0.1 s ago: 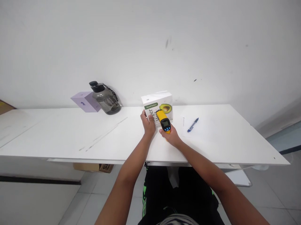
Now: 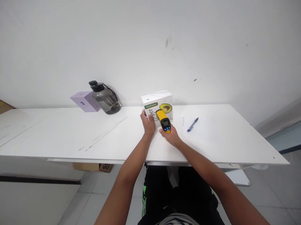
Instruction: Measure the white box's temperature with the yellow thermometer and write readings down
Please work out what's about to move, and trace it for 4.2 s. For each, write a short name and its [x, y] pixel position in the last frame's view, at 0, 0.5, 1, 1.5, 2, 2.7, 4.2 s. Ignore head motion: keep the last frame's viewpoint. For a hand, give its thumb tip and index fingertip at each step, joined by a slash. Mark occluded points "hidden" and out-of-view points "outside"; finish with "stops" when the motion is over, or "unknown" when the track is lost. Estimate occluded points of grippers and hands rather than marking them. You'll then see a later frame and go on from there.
white box with avocado print: hidden [158, 107] [157, 107] [158, 107] [157, 107] [140, 106] [140, 106]
yellow infrared thermometer: [164, 122] [164, 121] [168, 120] [171, 118] [165, 121] [159, 124] [153, 118]
blue pen: [193, 124] [193, 124] [193, 124] [193, 124] [193, 124] [193, 124] [186, 127]

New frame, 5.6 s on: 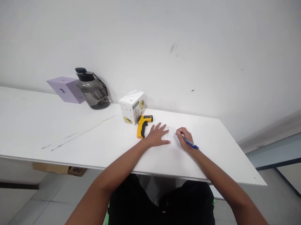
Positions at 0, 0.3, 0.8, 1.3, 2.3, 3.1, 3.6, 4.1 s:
blue pen: [190, 142] [184, 137] [181, 134] [181, 135] [181, 135] [182, 134] [181, 134] [183, 139]
right hand: [179, 132]/[178, 133] [172, 133]/[171, 131] [170, 136]/[171, 139] [170, 136]/[171, 139] [171, 137]/[171, 139] [171, 136]/[171, 139] [172, 137]/[172, 139] [175, 133]/[173, 130]

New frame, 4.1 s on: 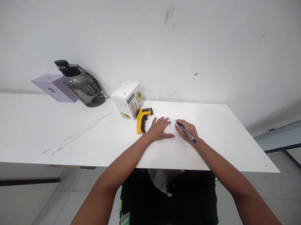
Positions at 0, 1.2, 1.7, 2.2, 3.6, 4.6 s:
white box with avocado print: [127, 100] [127, 100] [127, 100] [127, 100] [152, 103] [150, 101]
yellow infrared thermometer: [143, 118] [145, 114] [154, 110] [162, 114] [166, 118] [164, 115]
blue pen: [186, 132] [181, 115] [183, 117] stops
left hand: [174, 137]/[171, 123] [150, 121]/[139, 114] [152, 118]/[145, 114] [157, 118]/[160, 118] [152, 110]/[145, 107] [149, 108]/[142, 106]
right hand: [177, 125]/[175, 122] [190, 118]/[188, 118] [190, 112]/[190, 108] [163, 120]/[157, 115] [159, 122]/[160, 121] [157, 125]/[162, 118]

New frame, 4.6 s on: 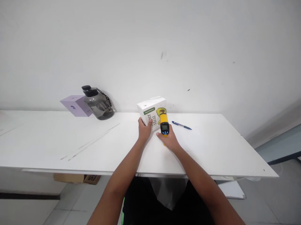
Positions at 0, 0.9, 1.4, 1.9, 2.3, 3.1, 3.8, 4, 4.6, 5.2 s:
yellow infrared thermometer: [164, 124] [164, 127] [159, 131] [154, 134] [148, 134] [145, 132] stops
blue pen: [182, 126] [182, 126] [182, 126] [182, 126] [182, 126] [180, 124] [185, 136] [184, 137] [181, 136] [181, 135]
left hand: [151, 119]/[145, 117] [150, 119]/[143, 117] [150, 119]/[143, 117] [150, 120]/[140, 116] [145, 118]/[135, 115] [174, 141]/[172, 135] [174, 145]/[171, 137] stops

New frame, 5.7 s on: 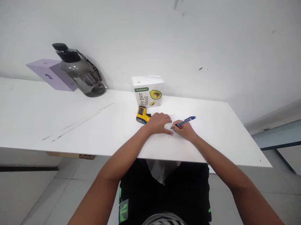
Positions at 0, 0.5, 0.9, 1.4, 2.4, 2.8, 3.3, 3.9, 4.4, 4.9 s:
white box with avocado print: [148, 91] [148, 91] [148, 91] [148, 91] [148, 91] [148, 91] [149, 93] [149, 94] [157, 97] [155, 94]
yellow infrared thermometer: [142, 116] [142, 116] [142, 116] [142, 116] [142, 116] [142, 119] [164, 111] [167, 109] stops
blue pen: [184, 122] [184, 122] [184, 122] [189, 116] [187, 113] stops
left hand: [173, 134]/[172, 124] [173, 134]/[172, 124] [174, 133]/[172, 124] [175, 127]/[171, 123] [141, 96]/[132, 89] [138, 95]/[134, 91] unknown
right hand: [174, 127]/[173, 127] [173, 127]/[173, 128] [174, 127]/[174, 127] [179, 119]/[180, 121] [197, 109]/[198, 103] [145, 125]/[147, 112] [164, 113]/[161, 108] [159, 114]/[161, 111] [158, 116]/[167, 103] [160, 116]/[170, 101]

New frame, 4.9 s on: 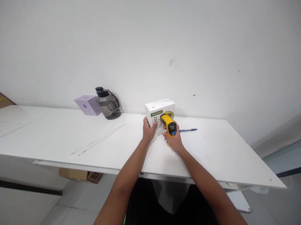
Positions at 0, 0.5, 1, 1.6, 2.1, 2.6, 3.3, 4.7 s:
white box with avocado print: [160, 116] [160, 116] [155, 113] [155, 113] [155, 113] [149, 114] hidden [149, 114]
yellow infrared thermometer: [169, 126] [169, 126] [175, 123] [174, 123] [174, 124] [163, 127] [158, 126] [159, 127]
blue pen: [188, 130] [188, 130] [188, 130] [188, 130] [188, 130] [188, 130] [188, 130] [189, 143]
left hand: [156, 122]/[150, 116] [156, 122]/[150, 116] [154, 120]/[146, 116] [154, 119]/[146, 116] [154, 120]/[146, 116] [150, 119]/[142, 117] unknown
right hand: [164, 132]/[172, 121] [163, 132]/[172, 119] [169, 128]/[180, 120] [169, 128]/[179, 120] [168, 128]/[179, 121] [163, 136]/[172, 123] [153, 133]/[155, 126] [178, 140]/[179, 142]

